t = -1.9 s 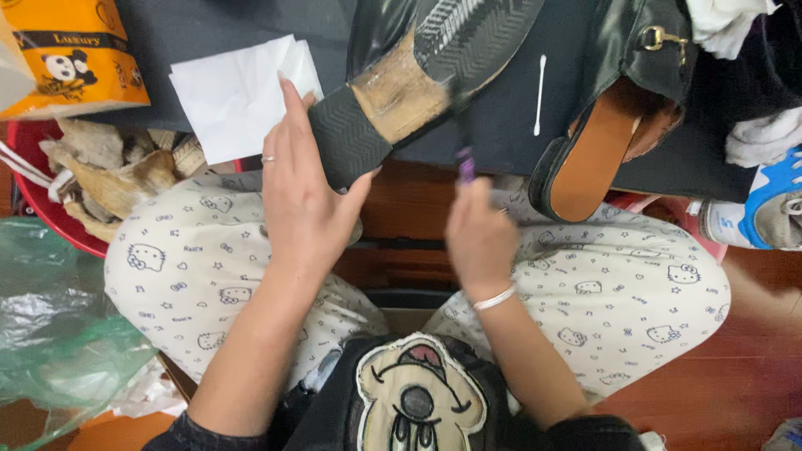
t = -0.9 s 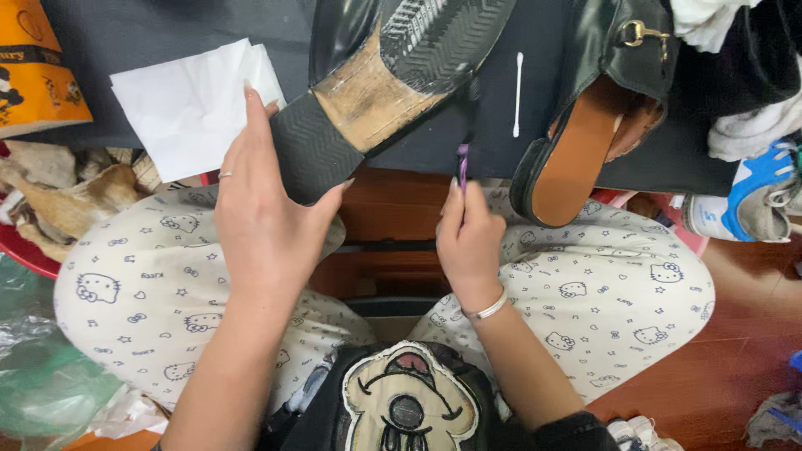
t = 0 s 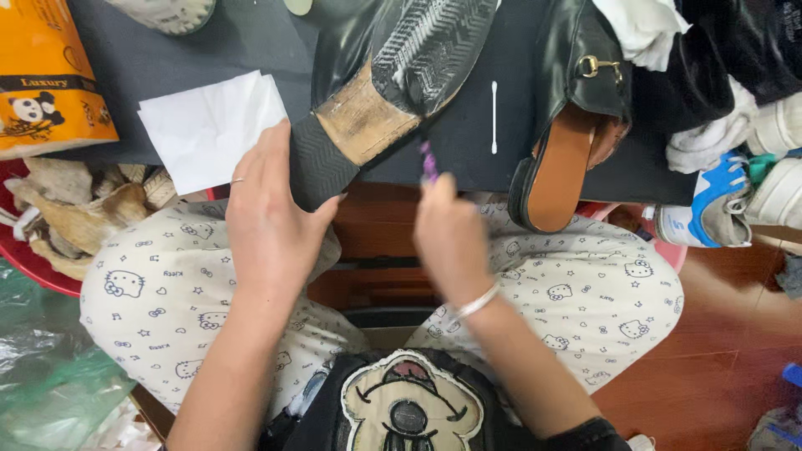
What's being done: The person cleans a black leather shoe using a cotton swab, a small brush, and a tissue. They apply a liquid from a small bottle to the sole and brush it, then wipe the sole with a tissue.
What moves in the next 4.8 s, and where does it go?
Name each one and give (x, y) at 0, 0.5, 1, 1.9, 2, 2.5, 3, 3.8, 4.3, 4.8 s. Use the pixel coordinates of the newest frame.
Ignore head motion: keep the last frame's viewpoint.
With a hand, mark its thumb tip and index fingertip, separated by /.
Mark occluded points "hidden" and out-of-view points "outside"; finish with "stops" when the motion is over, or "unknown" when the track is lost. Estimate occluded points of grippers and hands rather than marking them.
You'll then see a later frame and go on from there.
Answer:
black leather shoe with tan and black treaded sole: (391, 88) (352, 103) (349, 97) (352, 88) (352, 89) (362, 87) (372, 88) (367, 71) (369, 81) (374, 84)
purple and black toothbrush: (426, 150) (482, 88) (408, 143) (470, 60) (451, 93) (462, 83) (479, 98) (462, 86) (454, 129) (453, 128)
left hand: (332, 202)/(279, 121) (266, 204)/(230, 120) (273, 200)/(229, 109) (273, 199)/(228, 108) (272, 200)/(230, 109) (278, 198)/(239, 100) (290, 201)/(249, 104) (298, 197)/(247, 101) (303, 201)/(253, 100) (308, 196)/(257, 102)
right hand: (421, 176)/(432, 190) (473, 133)/(478, 157) (433, 155)/(447, 172) (461, 118)/(462, 143) (450, 126)/(453, 150) (461, 126)/(459, 145) (462, 147)/(455, 168) (447, 133)/(441, 155) (442, 153)/(439, 175) (432, 167)/(425, 183)

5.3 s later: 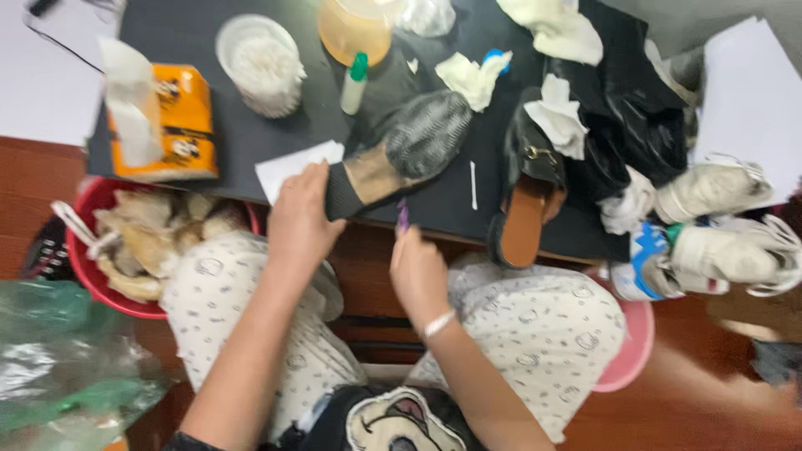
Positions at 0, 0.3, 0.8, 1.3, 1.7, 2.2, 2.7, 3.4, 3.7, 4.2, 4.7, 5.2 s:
black leather shoe with tan and black treaded sole: (395, 150) (417, 157) (419, 148) (422, 148) (422, 154) (420, 148) (419, 147) (419, 149) (418, 148) (418, 146) (412, 150) (409, 153)
purple and black toothbrush: (403, 208) (392, 211) (401, 219) (398, 219) (432, 219) (436, 190) (430, 197) (429, 202) (408, 213) (406, 214) (412, 208) (418, 202)
left hand: (341, 225)/(323, 158) (355, 220)/(341, 145) (363, 219)/(348, 150) (362, 221)/(347, 153) (360, 215)/(350, 156) (356, 217)/(351, 160) (356, 219)/(351, 158) (354, 218)/(349, 154) (354, 218)/(349, 155) (355, 218)/(350, 154) (350, 221)/(343, 158) (347, 222)/(341, 159)
right hand: (393, 222)/(404, 237) (404, 231)/(417, 244) (421, 230)/(435, 241) (414, 239)/(425, 250) (420, 252)/(430, 264) (444, 229)/(439, 187) (434, 242)/(420, 199) (428, 242)/(421, 200) (426, 245)/(418, 203) (421, 246)/(412, 206) stops

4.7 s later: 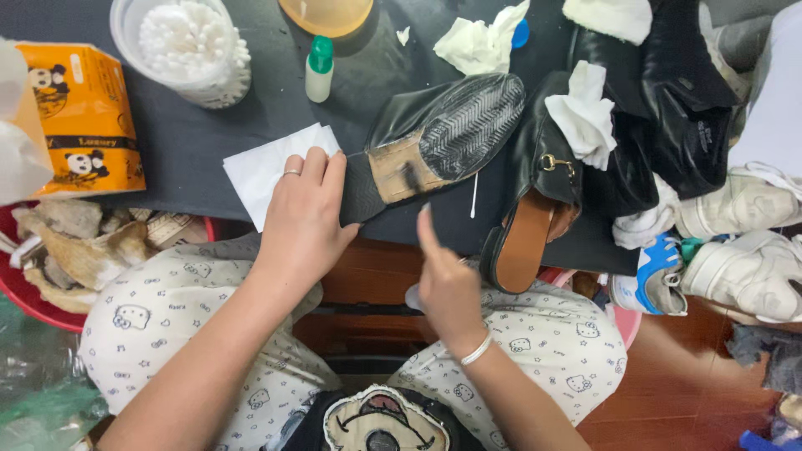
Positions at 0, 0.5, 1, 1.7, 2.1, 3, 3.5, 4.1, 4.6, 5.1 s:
black leather shoe with tan and black treaded sole: (429, 144) (424, 148) (435, 140) (440, 140) (436, 144) (436, 145) (432, 145) (429, 140) (428, 130) (427, 128)
purple and black toothbrush: (425, 212) (432, 205) (441, 202) (441, 201) (436, 201) (413, 216) (432, 183) (446, 207) (443, 188) (445, 174)
right hand: (430, 256)/(423, 208) (434, 262)/(420, 214) (443, 246)/(428, 204) (443, 251)/(429, 208) (447, 252)/(424, 205) (444, 243)/(421, 203) (451, 239)/(431, 192) (461, 239)/(433, 192) (462, 238)/(443, 191) (452, 231)/(430, 188)

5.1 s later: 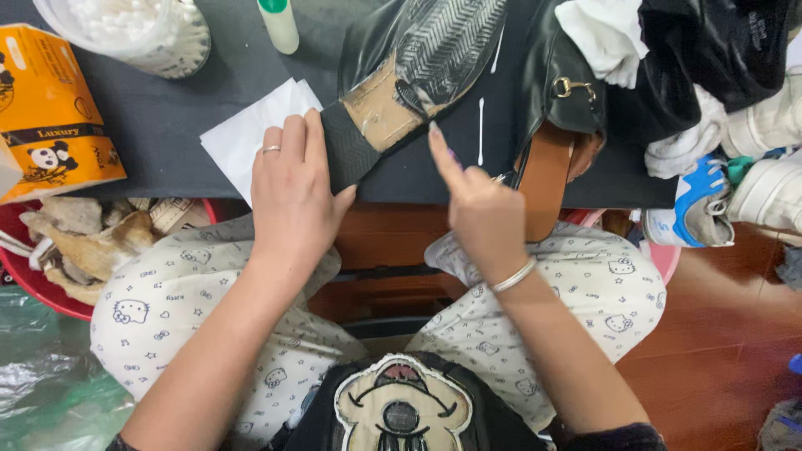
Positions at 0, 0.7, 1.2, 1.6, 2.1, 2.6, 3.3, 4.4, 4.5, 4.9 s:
black leather shoe with tan and black treaded sole: (409, 78) (408, 82) (407, 87) (404, 87) (405, 85) (400, 78) (393, 79) stops
purple and black toothbrush: (437, 130) (451, 164) (426, 190) (444, 174) (412, 177) (404, 142) (387, 155) (385, 158) (402, 141) (388, 162)
right hand: (453, 194)/(422, 148) (446, 220)/(440, 169) (436, 234)/(424, 184) (445, 230)/(432, 178) (441, 206)/(415, 163) (426, 181)/(390, 138) (432, 194)/(394, 143) (423, 190)/(394, 139) (422, 194)/(392, 145) (423, 200)/(393, 151)

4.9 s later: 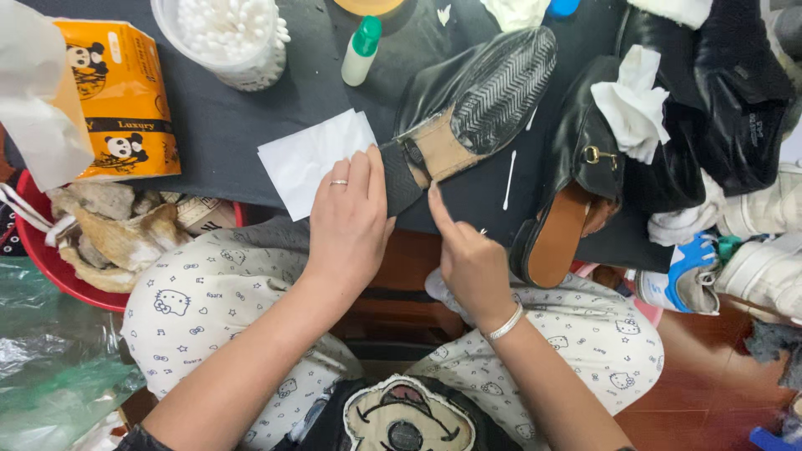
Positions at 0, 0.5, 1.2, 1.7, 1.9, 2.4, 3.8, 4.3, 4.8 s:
purple and black toothbrush: (434, 188) (438, 190) (435, 185) (430, 189) (442, 184) (436, 208) (465, 194) (445, 206) (471, 167)
right hand: (459, 227)/(443, 179) (454, 228)/(439, 181) (462, 225)/(442, 176) (459, 221)/(438, 176) (460, 216)/(443, 167) (465, 238)/(449, 190) (476, 236)/(462, 191) (473, 239)/(461, 193) (487, 221)/(475, 171)

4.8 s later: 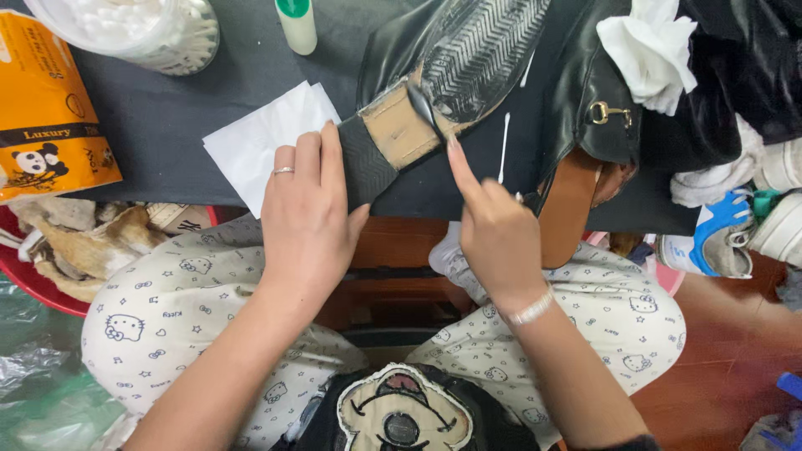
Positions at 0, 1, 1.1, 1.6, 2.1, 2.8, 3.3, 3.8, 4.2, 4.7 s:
purple and black toothbrush: (452, 142) (495, 181) (499, 178) (491, 178) (430, 205) (433, 182) (440, 149) (436, 160) (446, 155) (428, 172)
right hand: (477, 203)/(456, 147) (496, 222)/(498, 177) (497, 221)/(502, 178) (483, 226)/(490, 180) (461, 240)/(447, 188) (464, 224)/(443, 172) (457, 203)/(433, 150) (455, 209)/(435, 157) (461, 207)/(445, 155) (453, 215)/(433, 162)

